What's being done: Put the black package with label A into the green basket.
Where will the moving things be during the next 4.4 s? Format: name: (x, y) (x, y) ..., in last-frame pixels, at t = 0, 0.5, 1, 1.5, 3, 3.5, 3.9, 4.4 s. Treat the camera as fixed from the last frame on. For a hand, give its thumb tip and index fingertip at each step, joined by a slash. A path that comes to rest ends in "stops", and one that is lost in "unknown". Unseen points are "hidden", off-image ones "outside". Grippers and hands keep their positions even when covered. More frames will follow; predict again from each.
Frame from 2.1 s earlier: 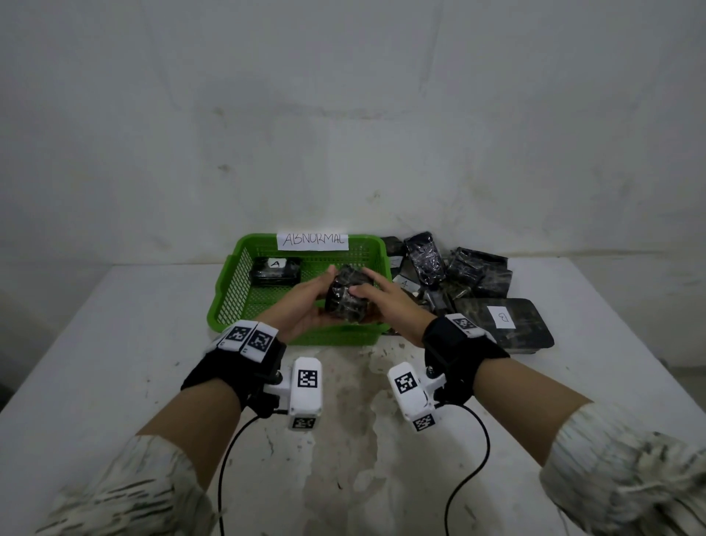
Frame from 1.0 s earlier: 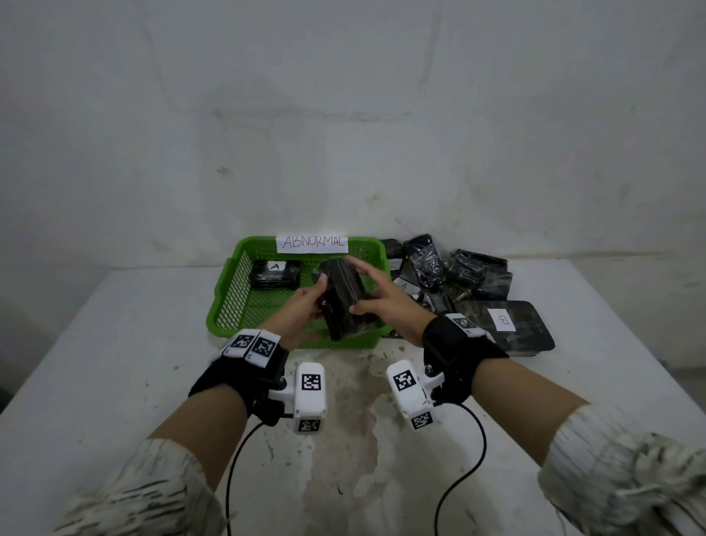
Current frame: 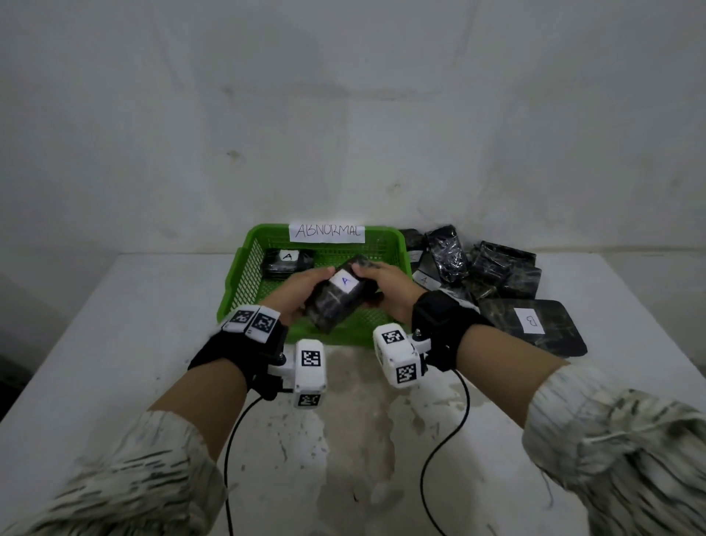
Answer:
long black package with small A label: (341, 293) (342, 254) (339, 256) stops
squarish black package with red A label: (446, 253) (446, 253) (446, 253) (446, 253) (406, 242) (394, 281) (396, 279) (384, 282)
left hand: (334, 271)/(339, 282) (270, 246)/(238, 249) (280, 258)/(233, 253) (340, 248)/(319, 247) (397, 239)/(385, 238) (384, 268)/(374, 264) (387, 276)/(380, 263) (380, 285)/(354, 259)
right hand: (351, 269)/(349, 272) (349, 260)/(366, 259) (360, 270)/(362, 269) (402, 230)/(406, 219) (421, 235)/(417, 233) (405, 262)/(405, 269) (400, 272)/(404, 265) (392, 278)/(398, 259)

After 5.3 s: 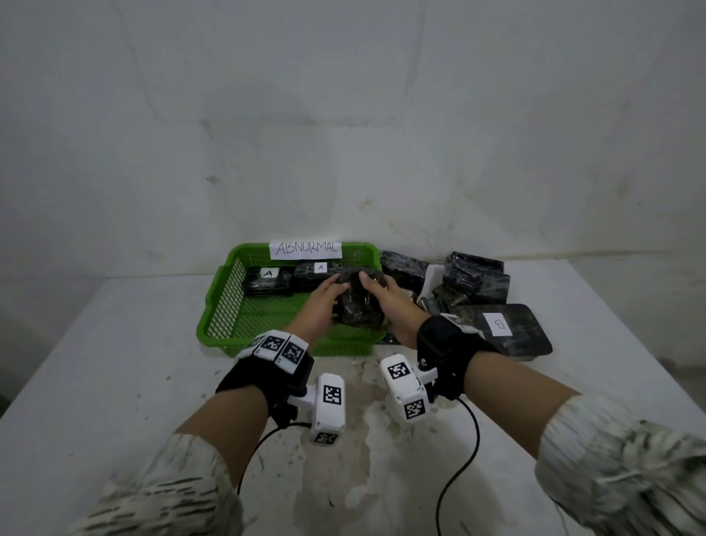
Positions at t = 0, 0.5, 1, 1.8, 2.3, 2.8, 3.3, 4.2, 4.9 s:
squarish black package with red A label: (359, 298) (354, 296) (352, 293) (361, 303) (355, 302) (365, 298) (362, 294) (352, 295) (345, 310)
left hand: (347, 284)/(346, 274) (345, 280)/(346, 274) (345, 296)/(330, 275) (346, 280)/(359, 274) (342, 285)/(347, 272) (350, 280)/(352, 266) (353, 288)/(352, 270) (341, 286)/(339, 273) (340, 284)/(345, 284)
right hand: (356, 273)/(363, 274) (348, 291)/(358, 278) (346, 303)/(358, 276) (358, 275)/(361, 277) (346, 293)/(355, 275) (384, 277)/(359, 298) (376, 286)/(360, 294) (351, 287)/(343, 290) (353, 290)/(345, 302)

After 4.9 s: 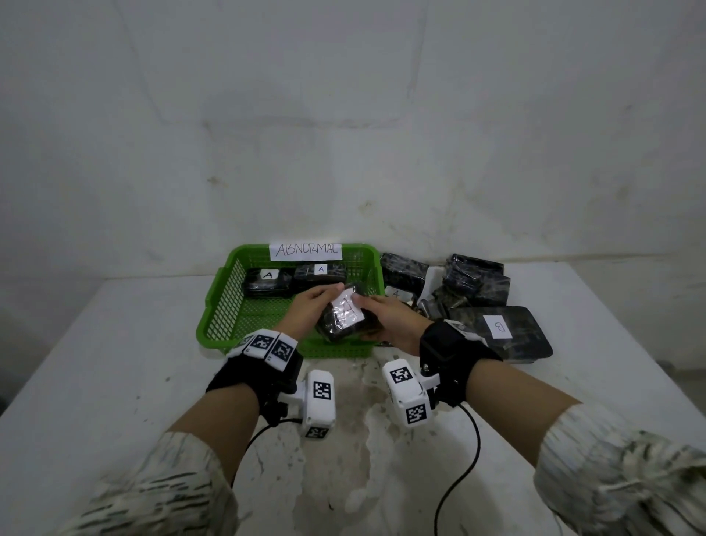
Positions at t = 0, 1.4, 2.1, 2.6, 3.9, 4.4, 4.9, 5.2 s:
squarish black package with red A label: (345, 313) (253, 299) stops
small black package with large A label: (432, 307) (432, 307) (430, 306) (428, 306) (373, 311) (366, 316) (357, 307) (354, 303)
left hand: (340, 287)/(345, 287) (239, 288)/(205, 281) (343, 296)/(312, 281) (384, 332)/(372, 320) (366, 293)/(364, 285) (357, 295)/(356, 286) (351, 301)/(346, 284) (347, 304)/(343, 285)
right hand: (354, 292)/(345, 304) (271, 295)/(271, 300) (386, 273)/(389, 265) (423, 310)/(438, 307) (376, 296)/(366, 294) (362, 293)/(358, 297) (355, 304)/(353, 294) (351, 312)/(352, 293)

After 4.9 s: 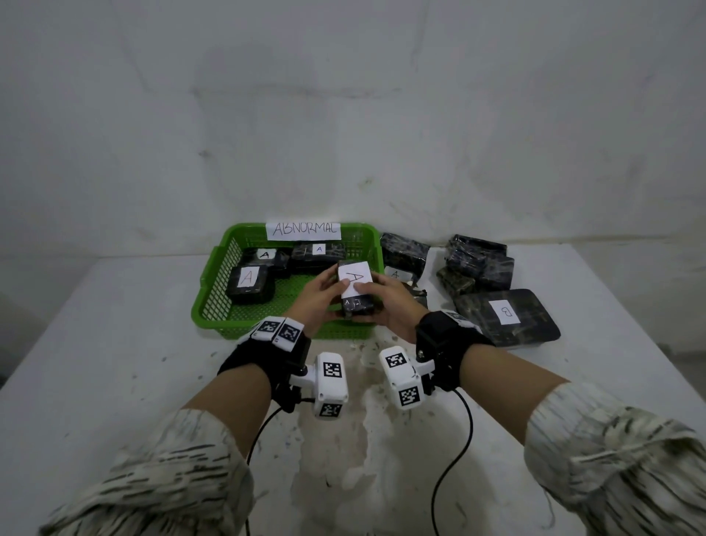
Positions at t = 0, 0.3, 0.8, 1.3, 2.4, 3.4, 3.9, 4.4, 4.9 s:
left hand: (349, 282)/(345, 264) (346, 285)/(341, 265) (342, 270)/(343, 265) (350, 278)/(353, 268) (342, 288)/(331, 264) (350, 285)/(345, 266) (337, 280)/(340, 264) (341, 270)/(341, 255) (347, 270)/(343, 252)
right hand: (354, 285)/(352, 275) (350, 293)/(351, 274) (372, 280)/(367, 267) (361, 269)/(360, 267) (342, 299)/(366, 265) (354, 290)/(367, 256) (368, 263)/(370, 248) (357, 264)/(367, 249) (348, 286)/(363, 253)

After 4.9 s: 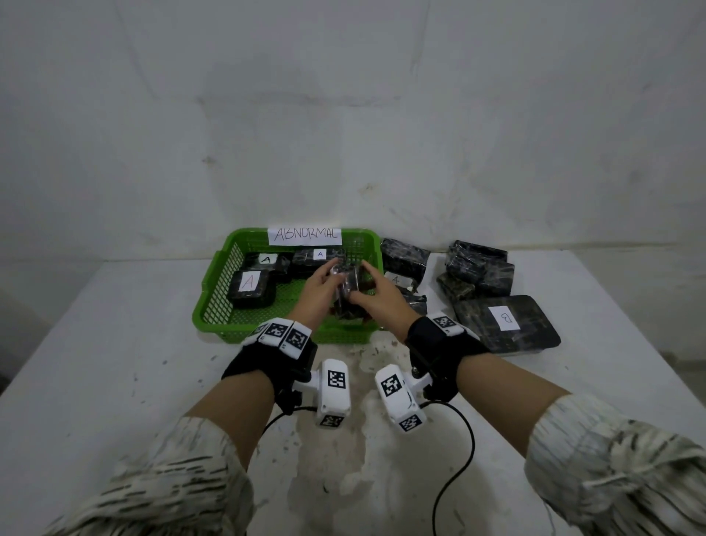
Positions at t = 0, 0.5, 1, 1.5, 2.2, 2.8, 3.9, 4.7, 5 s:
small black package with large A label: (349, 288) (353, 281) (358, 289) (348, 285) (356, 287) (358, 292) (304, 282) (292, 283) (292, 283)
left hand: (345, 275)/(342, 258) (338, 263)/(351, 269) (357, 281)/(361, 280) (329, 263)/(353, 293) (349, 277)/(347, 268) (346, 275)/(345, 281) (247, 266)/(228, 257) (277, 269)/(238, 255) (358, 270)/(334, 258)
right hand: (346, 290)/(362, 258) (347, 277)/(357, 253) (357, 281)/(359, 267) (355, 278)/(362, 273) (364, 260)/(369, 253) (360, 270)/(352, 278) (312, 282)/(312, 284) (340, 247)/(343, 239) (415, 257)/(422, 253)

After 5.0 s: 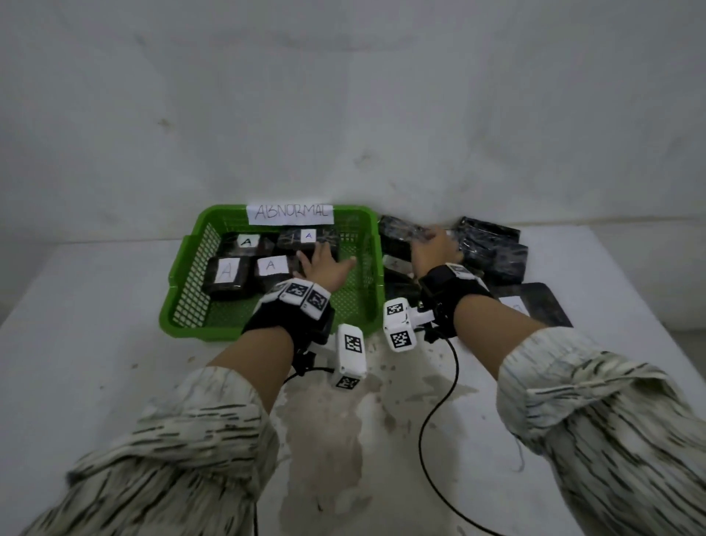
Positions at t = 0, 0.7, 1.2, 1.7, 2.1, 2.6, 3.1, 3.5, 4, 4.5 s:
olive-black wrapped package: (456, 269) (443, 254) (415, 247) (364, 276) (363, 282) (368, 286) (363, 287) (358, 284) (353, 285) (352, 278)
left hand: (353, 259)/(324, 243) (398, 280)/(369, 261) (391, 238)/(384, 234) (353, 264)/(354, 252) (354, 266)/(356, 250) (357, 278)/(359, 248) (346, 285)/(340, 252) (343, 252)/(345, 255) (345, 259)/(352, 256) (338, 262)/(347, 257)
right hand: (418, 242)/(426, 235) (448, 248)/(452, 247) (426, 243)/(423, 239) (374, 257)/(378, 253) (361, 259)/(362, 253) (361, 281)/(359, 267) (360, 270)/(351, 264) (356, 267)/(363, 249) (350, 262)/(362, 242) (341, 282)/(366, 243)

